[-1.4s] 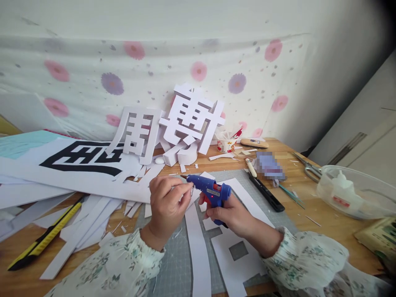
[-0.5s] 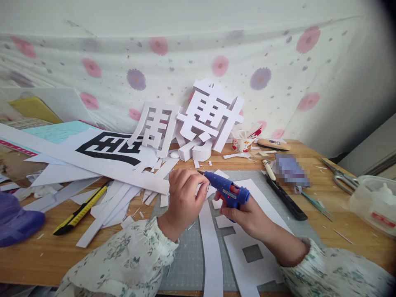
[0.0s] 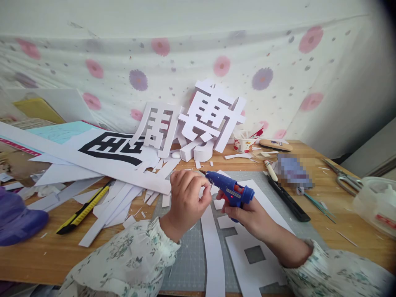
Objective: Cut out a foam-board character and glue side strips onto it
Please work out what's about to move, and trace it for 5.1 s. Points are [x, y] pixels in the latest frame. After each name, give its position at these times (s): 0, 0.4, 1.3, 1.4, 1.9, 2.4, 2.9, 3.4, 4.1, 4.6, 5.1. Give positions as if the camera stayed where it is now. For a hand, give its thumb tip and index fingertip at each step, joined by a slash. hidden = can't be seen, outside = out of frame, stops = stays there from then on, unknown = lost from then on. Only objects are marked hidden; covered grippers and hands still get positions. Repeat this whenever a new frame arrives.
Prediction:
blue hot glue gun: [230, 188] [250, 174] [267, 168] [267, 168] [271, 176] [267, 181] [252, 177] [241, 183] [237, 186] [236, 186] [241, 183]
short white foam-board strip: [213, 189] [213, 189] [200, 196] [203, 187] [208, 187] [210, 189] [209, 206] stops
left hand: [204, 184]/[207, 190] [195, 173]/[195, 181] [202, 188]/[198, 192] [203, 182]/[201, 186] [209, 178]/[210, 179] [210, 180]/[211, 180] [214, 199]/[219, 193] [214, 186]/[216, 182] [212, 188]/[215, 196] [206, 188]/[211, 196] [202, 181]/[204, 190]
right hand: [224, 210]/[219, 199] [237, 190]/[237, 181] [255, 174]/[256, 182] [255, 175]/[256, 182] [253, 184]/[256, 188] [248, 188]/[251, 191] [241, 190]/[237, 189] [229, 193]/[227, 194] [225, 197]/[225, 199] [224, 197]/[224, 199] [228, 193]/[228, 195]

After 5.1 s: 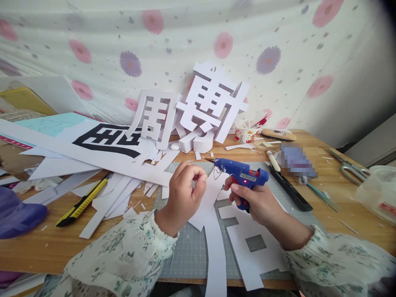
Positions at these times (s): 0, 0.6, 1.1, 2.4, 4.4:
blue hot glue gun: [243, 174] [247, 171] [242, 179] [235, 186] [253, 174]
left hand: [201, 172]/[204, 182] [211, 179]/[211, 184] [213, 173]/[212, 176] [212, 174]/[209, 176] outside
right hand: [230, 184]/[229, 187] [235, 182]/[233, 184] [226, 188]/[226, 188] [220, 194]/[225, 193] [243, 188]/[238, 188]

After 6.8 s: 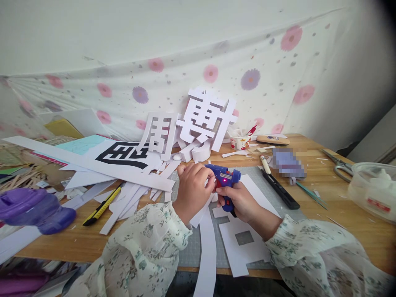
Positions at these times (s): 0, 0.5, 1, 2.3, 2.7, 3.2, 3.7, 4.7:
blue hot glue gun: [225, 177] [231, 172] [232, 173] [236, 174] [229, 185] [230, 189] [230, 190] [229, 192]
short white foam-board strip: [199, 214] [199, 214] [199, 214] [188, 160] [185, 165] stops
left hand: [209, 174]/[211, 180] [140, 235]/[145, 240] unknown
right hand: [216, 190]/[218, 189] [223, 187]/[221, 184] [224, 187]/[223, 185] [223, 184]/[227, 186] [217, 193]/[226, 197] [217, 198]/[222, 199] [217, 199]/[223, 202] [217, 201]/[225, 205]

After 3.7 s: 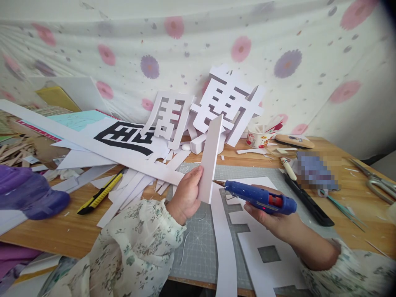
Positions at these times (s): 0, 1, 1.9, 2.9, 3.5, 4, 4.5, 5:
right hand: [242, 206]/[248, 209] [243, 208]/[251, 213] [244, 206]/[253, 214] [243, 210]/[246, 211] [246, 202]/[260, 212] [247, 203]/[261, 212] [246, 203]/[259, 213] [245, 202]/[247, 205]

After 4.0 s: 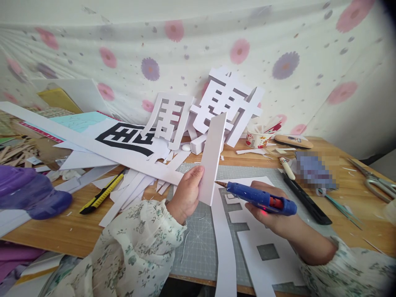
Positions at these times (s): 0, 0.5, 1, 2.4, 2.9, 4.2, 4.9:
blue hot glue gun: [260, 198] [261, 197] [257, 195] [262, 187] [255, 161] [225, 153] [225, 153]
short white foam-board strip: [212, 160] [213, 161] [212, 160] [216, 161] [214, 161] [230, 172] [231, 173]
left hand: [205, 165]/[211, 169] [206, 165]/[211, 170] [205, 165]/[209, 168] [208, 166]/[209, 171] [212, 169]/[215, 172] [229, 179]/[228, 180] [229, 180]/[227, 181]
right hand: [246, 202]/[260, 211] [245, 202]/[258, 211] [243, 200]/[246, 204] [247, 193]/[258, 197] [248, 170]/[251, 168] [310, 150]/[307, 151] [308, 149]/[309, 150]

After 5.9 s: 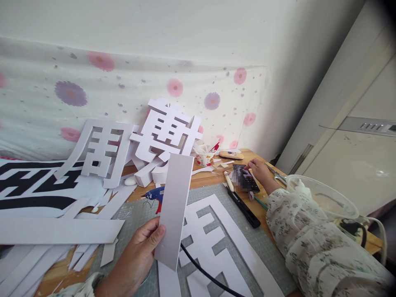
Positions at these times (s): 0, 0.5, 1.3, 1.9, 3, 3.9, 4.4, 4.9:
short white foam-board strip: [174, 211] [176, 213] [176, 213] [176, 213] [178, 218] [181, 220] stops
left hand: [168, 225]/[174, 222] [168, 227]/[174, 221] [169, 226]/[175, 221] [169, 227]/[176, 222] [167, 228]/[174, 225] [168, 232]/[179, 227] [166, 236]/[178, 230] [166, 236]/[179, 231]
right hand: [244, 164]/[246, 163] [255, 172]/[253, 182] [254, 172]/[251, 182] [253, 172]/[250, 182] [245, 163]/[245, 165] [253, 176]/[253, 172] [248, 184]/[250, 174] [248, 187]/[251, 172]

